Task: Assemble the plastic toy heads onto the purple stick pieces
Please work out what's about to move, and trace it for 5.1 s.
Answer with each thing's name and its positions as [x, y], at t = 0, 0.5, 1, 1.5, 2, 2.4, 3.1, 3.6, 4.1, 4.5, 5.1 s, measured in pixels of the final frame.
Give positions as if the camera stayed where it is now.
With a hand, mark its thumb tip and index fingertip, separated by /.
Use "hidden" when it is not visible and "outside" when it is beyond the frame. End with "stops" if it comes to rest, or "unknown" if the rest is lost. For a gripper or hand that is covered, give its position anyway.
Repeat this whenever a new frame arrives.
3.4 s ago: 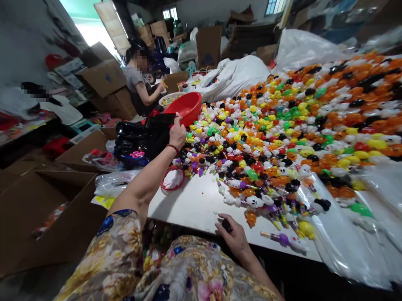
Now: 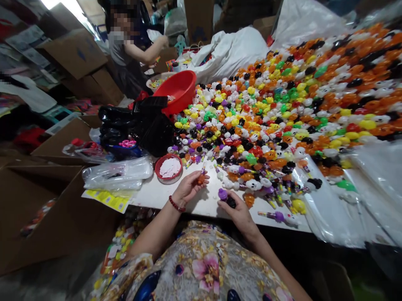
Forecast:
black toy head on stick: [231, 202] [224, 204] [229, 208] [229, 208] [234, 205] [232, 206] [234, 209] [228, 205] [245, 204] [239, 207] [241, 210]
purple stick toy: [223, 195] [216, 199] [222, 203] [222, 200] [228, 196] [223, 200] [225, 202] [220, 198] [237, 193] [228, 197] [229, 199]
orange stick toy: [201, 179] [208, 196] [215, 200] [215, 199] [219, 196] [215, 196] hidden hidden [220, 187] [216, 195] [219, 191]
yellow toy head: hidden hidden hidden [195, 116] [204, 137] [205, 192] [214, 199] [212, 199] [215, 185] [209, 189] [213, 184]
left hand: [204, 173]/[204, 174] [213, 181]/[210, 190] [198, 167]/[202, 154] [197, 120]/[197, 114] [206, 139]/[205, 137] [207, 189]/[206, 191] [214, 191]/[208, 199] [214, 191]/[208, 199] [212, 179]/[211, 182] [184, 142]/[187, 136] [196, 124]/[194, 123]
right hand: [217, 200]/[218, 195] [214, 203]/[212, 196] [215, 206]/[214, 207] [217, 204]/[215, 201] [222, 199]/[220, 202] [220, 200]/[216, 199] [220, 203]/[219, 207] [213, 201]/[214, 203] [236, 196]/[232, 188] [224, 200]/[223, 202] [227, 203]/[224, 201]

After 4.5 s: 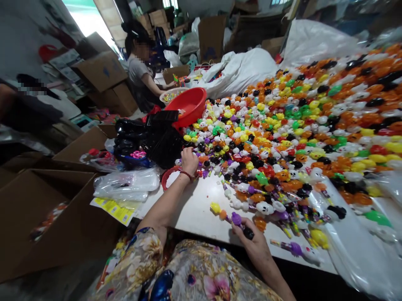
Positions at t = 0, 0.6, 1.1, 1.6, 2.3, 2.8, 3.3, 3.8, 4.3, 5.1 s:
black toy head on stick: [248, 232] [250, 235] [247, 226] [246, 239] [246, 225] [244, 221] [237, 211] [229, 210] [232, 214] [222, 205]
purple stick toy: [236, 219] [237, 221] [232, 210] [231, 219] [219, 189] stops
orange stick toy: [223, 215] [226, 210] stops
yellow toy head: [215, 208] [220, 202] [224, 200] stops
white toy head: hidden [201, 141] [214, 191] [222, 213] [211, 190] stops
white ghost toy head: hidden hidden hidden hidden hidden [203, 134] [200, 156] [218, 201] [222, 209] [215, 204]
left hand: [192, 155]/[195, 149] [204, 138]/[202, 136] [216, 188]/[215, 189] [227, 204]/[223, 213] [209, 183]/[209, 192] [201, 142]/[206, 136] [207, 155]/[202, 154] [218, 191]/[217, 199] [226, 201]/[223, 205] [215, 196]/[212, 201]
right hand: [232, 223]/[231, 223] [235, 226]/[231, 222] [234, 216]/[229, 207] [235, 226]/[227, 215] [239, 215]/[237, 199] [236, 221]/[232, 211] [236, 216]/[231, 206] [231, 217]/[226, 204] [234, 219]/[227, 209] [229, 213]/[224, 202]

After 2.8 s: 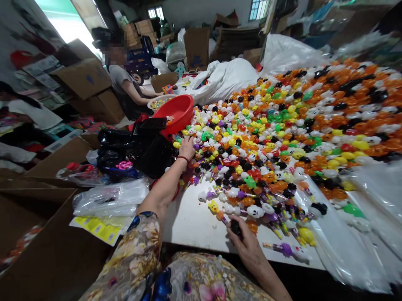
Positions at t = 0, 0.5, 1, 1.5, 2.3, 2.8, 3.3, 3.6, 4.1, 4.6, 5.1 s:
black toy head on stick: [236, 227] [228, 217] [220, 217] [223, 221] [213, 213] [204, 209] [209, 207] stops
white ghost toy head: [192, 140] [189, 163] [208, 210] [213, 217] [206, 213] [199, 211] [202, 216] stops
purple stick toy: hidden hidden hidden hidden hidden hidden [196, 177] [203, 185] [211, 194] [207, 191] [208, 194]
white toy head: hidden hidden hidden hidden hidden hidden hidden hidden [195, 142] [196, 181] [195, 189]
left hand: [191, 148]/[195, 142] [196, 162]/[191, 161] [208, 199]/[208, 206] [216, 209]/[214, 212] [206, 205]/[204, 209] [203, 214]/[202, 211] [189, 192]/[192, 191] [195, 150]/[196, 149] [198, 146]/[195, 143] [196, 177]/[195, 180] [198, 187]/[196, 190]
right hand: [227, 228]/[224, 217] [227, 222]/[223, 212] [222, 224]/[217, 212] [225, 226]/[218, 216] [221, 220]/[216, 208] [205, 199]/[199, 193] [197, 179]/[195, 176] [201, 188]/[201, 187] [211, 199]/[210, 190] [209, 194]/[206, 185] [211, 200]/[207, 189]

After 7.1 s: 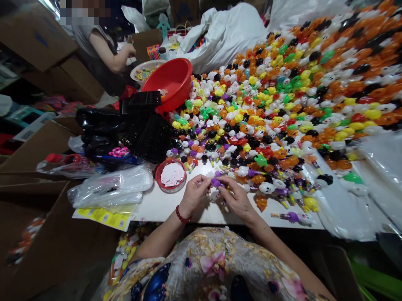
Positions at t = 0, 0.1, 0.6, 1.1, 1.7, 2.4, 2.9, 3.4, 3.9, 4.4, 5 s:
purple stick toy: [215, 182] [216, 183] [217, 185] [216, 187] [210, 188] [212, 189] [218, 178] [212, 187] [212, 190] [212, 182] hidden
white toy head: [208, 182] [208, 182] [210, 184] [209, 186] hidden hidden [205, 194] [204, 184] [206, 185] hidden hidden
left hand: [215, 180]/[209, 186] [215, 179]/[209, 186] [214, 184]/[211, 188] [209, 184]/[208, 188] [211, 193]/[212, 184] [213, 194]/[213, 187] [206, 177]/[210, 183] [200, 174]/[204, 179] [202, 177]/[203, 180] [205, 177]/[205, 177] [201, 179]/[204, 178]
right hand: [219, 186]/[215, 180] [219, 187]/[215, 180] [217, 189]/[214, 182] [216, 187]/[214, 186] [215, 188]/[210, 186] [216, 187]/[215, 191] [216, 182]/[213, 173] [213, 191]/[206, 183] [213, 192]/[212, 193] [216, 186]/[211, 185] [205, 157]/[200, 156]

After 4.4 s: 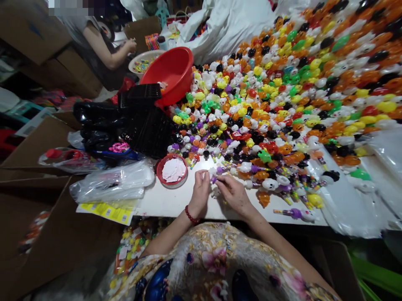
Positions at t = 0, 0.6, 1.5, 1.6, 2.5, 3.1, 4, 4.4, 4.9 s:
small white and orange toy head: hidden hidden [200, 153] [204, 157] [212, 174] [209, 173] [215, 160] hidden hidden
left hand: [207, 173]/[207, 173] [203, 175]/[206, 173] [209, 151]/[203, 150] [210, 156]/[205, 154] [218, 175]/[215, 172] [215, 170]/[212, 173] [217, 163]/[217, 166] [189, 143]/[190, 137] [199, 119]/[197, 112]
right hand: [218, 182]/[213, 181] [207, 153]/[202, 152] [224, 182]/[218, 168] [226, 179]/[222, 164] [228, 181]/[224, 174] [224, 179]/[219, 174] [228, 174]/[229, 158] [224, 179]/[220, 168] [222, 189]/[218, 177]

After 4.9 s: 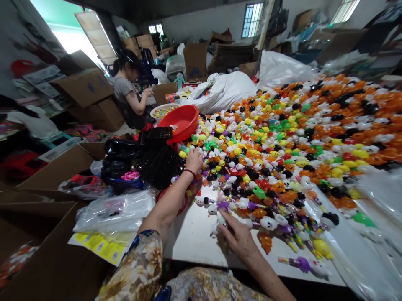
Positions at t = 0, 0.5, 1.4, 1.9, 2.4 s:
white toy head: [199, 152] [200, 157] [218, 225] [217, 230] [201, 218]
left hand: [200, 155]/[199, 150] [202, 155]/[201, 152] [225, 209]/[220, 220] [227, 212]/[220, 224] [201, 220]/[200, 218]
right hand: [220, 225]/[215, 211] [229, 222]/[224, 211] [233, 227]/[223, 220] [225, 229]/[222, 232] [218, 194]/[212, 187]

